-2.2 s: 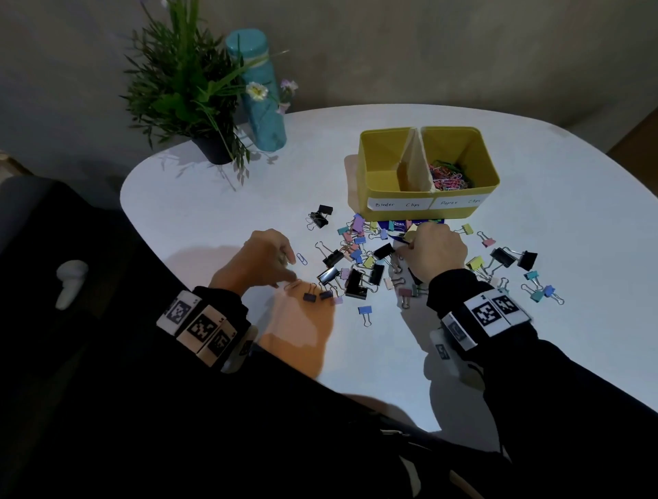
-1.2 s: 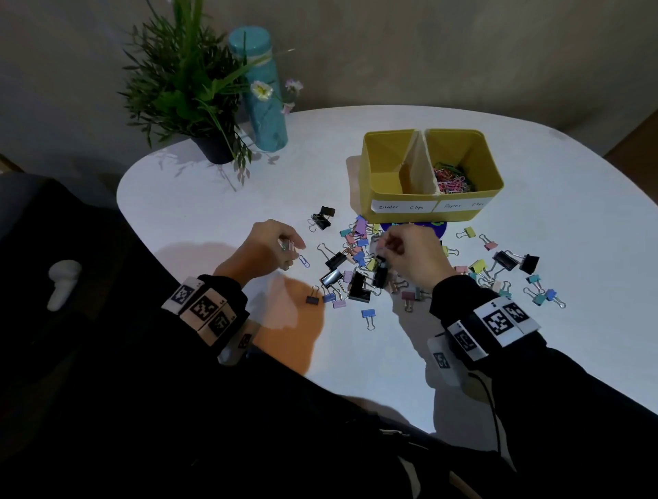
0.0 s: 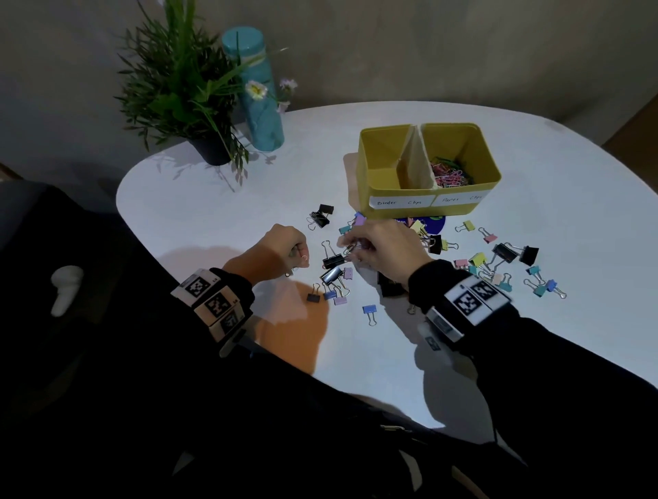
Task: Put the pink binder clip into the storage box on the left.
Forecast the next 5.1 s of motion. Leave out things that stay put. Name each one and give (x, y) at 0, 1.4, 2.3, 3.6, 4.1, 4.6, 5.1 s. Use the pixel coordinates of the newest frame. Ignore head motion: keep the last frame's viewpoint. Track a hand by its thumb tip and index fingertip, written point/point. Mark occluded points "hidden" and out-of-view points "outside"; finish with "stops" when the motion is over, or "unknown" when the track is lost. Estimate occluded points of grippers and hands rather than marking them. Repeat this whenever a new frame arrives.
pink paper clip: (349, 249) (353, 245) (351, 240) (500, 140) (501, 141) hidden hidden
pile of assorted binder clips: (378, 270) (378, 270) (378, 270) (378, 270) (378, 270) (378, 270) (407, 271)
left hand: (305, 264)/(300, 261) (329, 263)/(326, 264) (287, 241)/(301, 251) (417, 124)/(407, 146) (453, 113)/(466, 116) (337, 207)/(347, 213) (361, 244)/(362, 228)
right hand: (350, 254)/(342, 243) (354, 248)/(351, 248) (363, 243)/(352, 248) (499, 148)/(503, 148) (495, 148)/(492, 140) (437, 252)/(419, 241) (458, 262)/(438, 242)

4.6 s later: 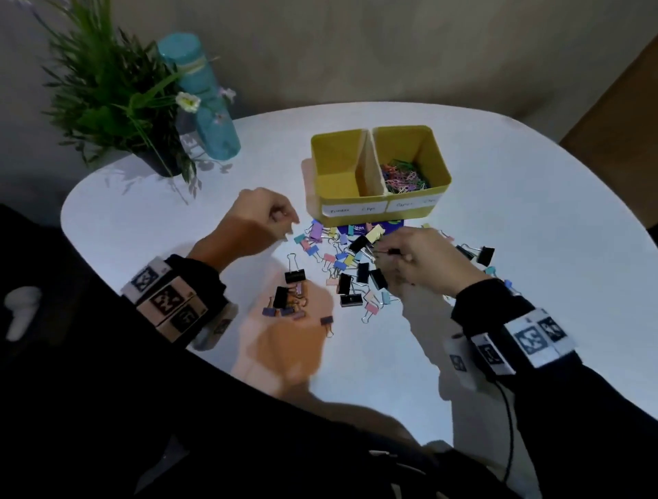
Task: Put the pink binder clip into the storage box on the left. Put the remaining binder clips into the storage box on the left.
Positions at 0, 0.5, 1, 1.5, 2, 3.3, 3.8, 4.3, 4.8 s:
pile of assorted binder clips: (347, 268) (353, 280) (354, 282) (368, 281) (356, 277) (359, 289) stops
bunch of black binder clips: (278, 225) (278, 225) (278, 225) (278, 225) (297, 232) (289, 267) (310, 266) (313, 206) (344, 157)
bunch of black binder clips: hidden hidden hidden hidden hidden (434, 266) (421, 261) (448, 249) (452, 181)
left hand: (287, 217)/(299, 223) (317, 253)/(320, 236) (316, 267)/(316, 252) (343, 281)/(348, 267) (323, 280)/(305, 242) (305, 282)/(302, 269) (325, 286)/(315, 262) (326, 226)/(326, 200) (354, 173)/(355, 142)
right hand: (393, 258)/(375, 248) (415, 267)/(395, 247) (463, 275)/(448, 247) (487, 298)/(482, 257) (416, 303)/(439, 262) (429, 263)/(428, 265) (399, 275)/(410, 266) (428, 265)/(436, 257) (424, 195)/(432, 183)

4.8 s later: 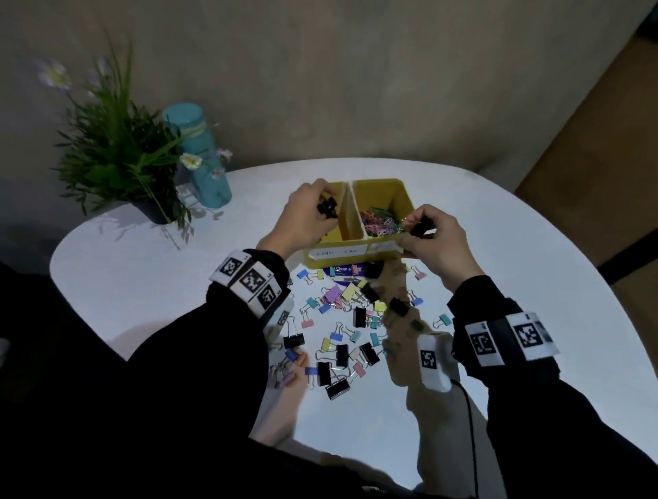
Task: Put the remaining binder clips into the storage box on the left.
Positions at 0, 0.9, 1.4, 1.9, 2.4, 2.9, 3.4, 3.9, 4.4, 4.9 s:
pile of assorted binder clips: (345, 324) (345, 324) (335, 321) (338, 321) (339, 339) (339, 339) (339, 339) (348, 336) stops
bunch of black binder clips: (327, 207) (314, 228) stops
handful of mixed binder clips: hidden hidden hidden hidden (316, 281) (331, 228) stops
handful of mixed binder clips: hidden hidden hidden hidden (368, 287) (372, 191) (368, 224) hidden hidden hidden
left hand: (336, 219)/(336, 194) (311, 228)/(308, 235) (309, 282)/(294, 273) (339, 300)/(328, 283) (322, 284)/(321, 282) (318, 204)/(333, 199) (275, 350)/(260, 310) (304, 351)/(298, 319) (342, 320)/(328, 289) (331, 304)/(328, 282)
right hand: (398, 238)/(404, 228) (433, 251)/(430, 242) (370, 296)/(360, 266) (341, 311)/(348, 279) (367, 288)/(365, 284) (364, 194)/(363, 194) (363, 212)/(363, 222) (396, 328)/(399, 307) (355, 324)/(374, 294) (366, 296)/(373, 302)

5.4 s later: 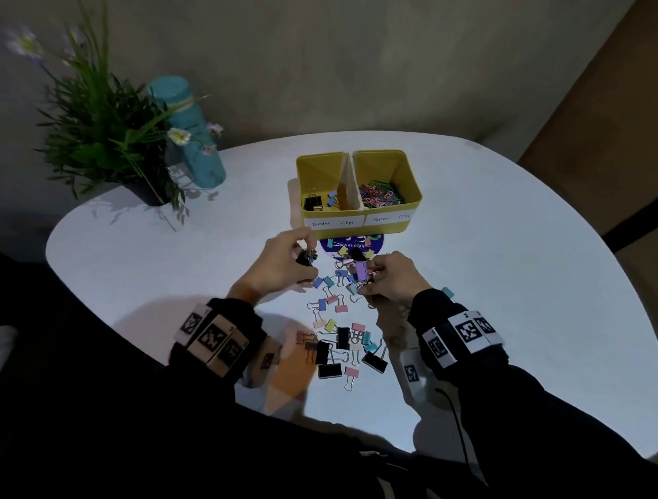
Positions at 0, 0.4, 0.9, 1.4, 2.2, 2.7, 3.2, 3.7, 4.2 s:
pile of assorted binder clips: (342, 327) (342, 327) (342, 327) (345, 309) (346, 317) (341, 330) stops
handful of mixed binder clips: (306, 256) (328, 181) hidden hidden hidden hidden hidden hidden hidden
handful of mixed binder clips: (361, 268) (371, 251) (327, 193) hidden hidden hidden hidden hidden hidden
handful of mixed binder clips: hidden hidden hidden hidden hidden (338, 268) (326, 196) (327, 199) hidden
handful of mixed binder clips: hidden hidden hidden hidden hidden (359, 269) (366, 276) (367, 267) (330, 195)
left hand: (313, 275)/(312, 256) (340, 194)/(336, 171) (283, 218)/(291, 220) (332, 277)/(331, 242) (345, 289)/(333, 261) (338, 281)/(337, 270) (326, 201)/(329, 193) (306, 184)/(324, 172) (303, 273)/(301, 267)
right hand: (359, 291)/(368, 279) (368, 258)/(371, 255) (313, 181)/(311, 175) (391, 262)/(376, 249) (353, 307)/(370, 257) (354, 287)/(360, 268) (365, 289)/(367, 277) (363, 282)/(364, 275) (332, 195)/(323, 178)

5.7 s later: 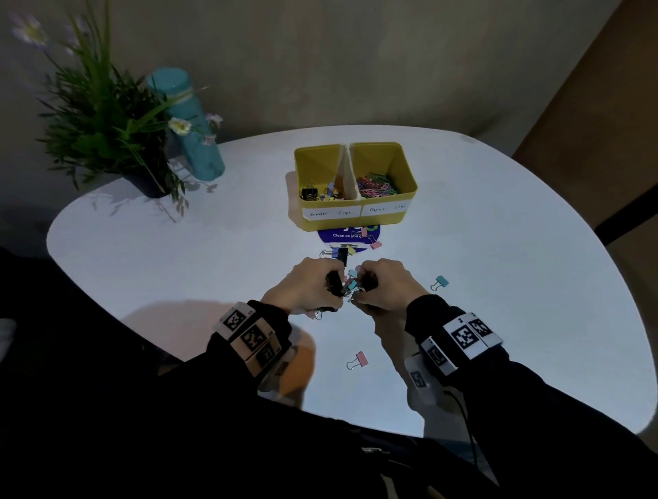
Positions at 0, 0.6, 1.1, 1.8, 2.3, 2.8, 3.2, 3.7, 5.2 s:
pile of assorted binder clips: (350, 283) (340, 277) (340, 277) (340, 277) (342, 278) (351, 276) (350, 272) (346, 274) (355, 262)
handful of mostly black binder clips: (334, 283) (324, 181) (318, 192) (318, 192) (318, 192) (318, 192) (318, 192) (318, 192) hidden
handful of mostly black binder clips: (366, 281) (379, 261) (370, 184) (335, 186) (335, 186) (335, 186) (335, 186) (335, 186) hidden
handful of mixed binder clips: hidden hidden hidden hidden hidden hidden (358, 268) (356, 272) (364, 180)
left hand: (340, 303)/(341, 287) (337, 182)/(333, 179) (329, 160)/(343, 159) (282, 363)/(290, 334) (319, 296)/(309, 268) (349, 305)/(343, 257) (339, 287)/(337, 270) (333, 285)/(335, 277) (295, 242)/(304, 243)
right hand: (353, 296)/(362, 283) (367, 261)/(366, 254) (359, 188)/(360, 183) (334, 168)/(331, 161) (432, 281)/(444, 260) (356, 314)/(370, 259) (352, 290)/(359, 262) (352, 289)/(355, 268) (357, 202)/(355, 194)

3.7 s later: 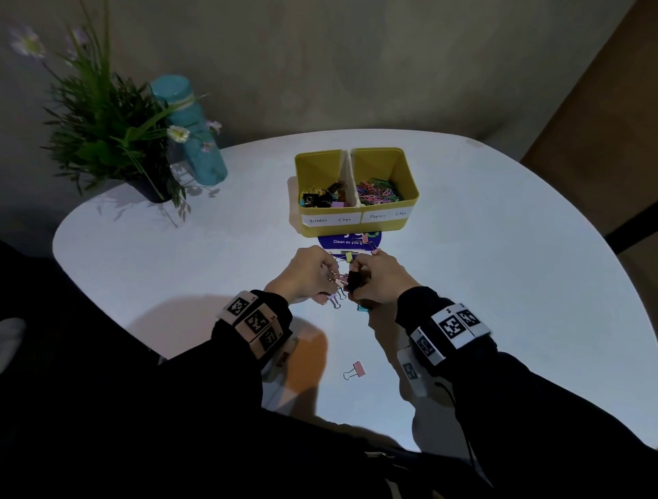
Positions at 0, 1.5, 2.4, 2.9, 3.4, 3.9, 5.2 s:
pile of assorted binder clips: (344, 282) (352, 271) (358, 267) (361, 311) (354, 306) (351, 298) (361, 300)
handful of mixed binder clips: (356, 280) (362, 188) hidden hidden hidden hidden hidden
handful of pastel binder clips: hidden hidden hidden hidden hidden (359, 295) (368, 271)
left hand: (332, 293)/(334, 285) (294, 249)/(303, 250) (342, 269)/(348, 252) (355, 361)/(334, 284) (358, 333)/(336, 284) (345, 305)/(342, 294) (304, 217)/(310, 212)
right hand: (351, 297)/(355, 275) (355, 210)/(353, 202) (383, 263)/(361, 240) (390, 318)/(387, 283) (367, 338)/(375, 287) (356, 317)/(359, 288) (371, 273)/(371, 271)

